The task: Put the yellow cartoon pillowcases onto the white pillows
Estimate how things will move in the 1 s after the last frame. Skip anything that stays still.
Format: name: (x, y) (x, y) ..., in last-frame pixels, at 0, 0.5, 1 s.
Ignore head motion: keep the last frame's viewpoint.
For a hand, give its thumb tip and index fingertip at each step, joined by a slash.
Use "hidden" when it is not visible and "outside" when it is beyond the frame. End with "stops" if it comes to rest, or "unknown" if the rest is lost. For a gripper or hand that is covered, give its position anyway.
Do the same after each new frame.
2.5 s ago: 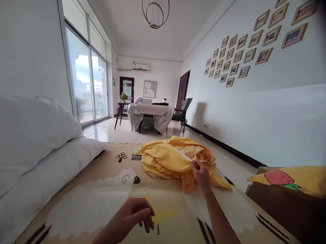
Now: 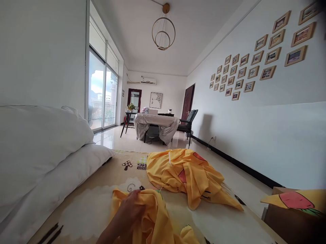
yellow cartoon pillowcase with zipper: (149, 218) (147, 212) (150, 218)
left hand: (141, 206)/(142, 195) (136, 189)/(133, 197) (145, 209)/(151, 197)

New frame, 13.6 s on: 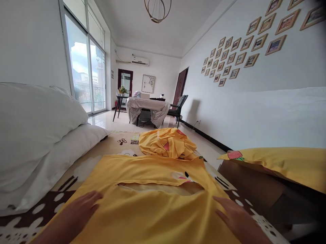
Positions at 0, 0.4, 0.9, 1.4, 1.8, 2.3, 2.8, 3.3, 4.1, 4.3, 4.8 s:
yellow cartoon pillowcase with zipper: (155, 200) (156, 200) (154, 198) (152, 197) (150, 200) (153, 201) (151, 194) (149, 181) (145, 172) stops
left hand: (99, 203)/(102, 198) (137, 190)/(136, 189) (132, 181)/(128, 187) (139, 200)/(148, 187) (112, 213)/(116, 196) (83, 212)/(90, 201) (131, 178)/(132, 168) (133, 163)/(132, 159) (116, 158)/(116, 154) stops
right hand: (217, 210)/(212, 201) (183, 198)/(182, 193) (185, 190)/(183, 191) (161, 203)/(155, 188) (175, 214)/(172, 198) (211, 210)/(211, 200) (174, 175)/(173, 168) (167, 166)/(166, 162) (165, 154)/(171, 156) (164, 152)/(171, 152) (153, 158)/(155, 155)

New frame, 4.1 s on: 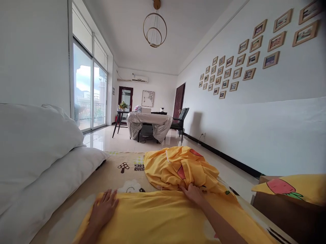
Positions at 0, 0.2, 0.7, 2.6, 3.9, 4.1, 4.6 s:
yellow cartoon pillowcase with zipper: (158, 224) (158, 224) (158, 224) (167, 233) outside stops
left hand: (115, 199)/(115, 191) (115, 199)/(115, 190) (115, 200)/(115, 191) (128, 207)/(129, 195) outside outside outside
right hand: (181, 187)/(189, 188) (179, 182)/(188, 182) (165, 193)/(167, 188) (228, 210)/(224, 204) outside outside outside

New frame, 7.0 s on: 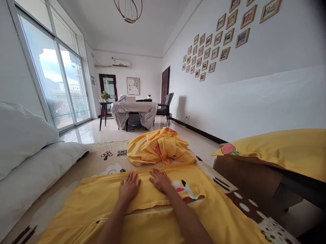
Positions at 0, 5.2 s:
yellow cartoon pillowcase with zipper: (150, 209) (146, 218)
right hand: (151, 178)/(151, 172) outside/(190, 224)

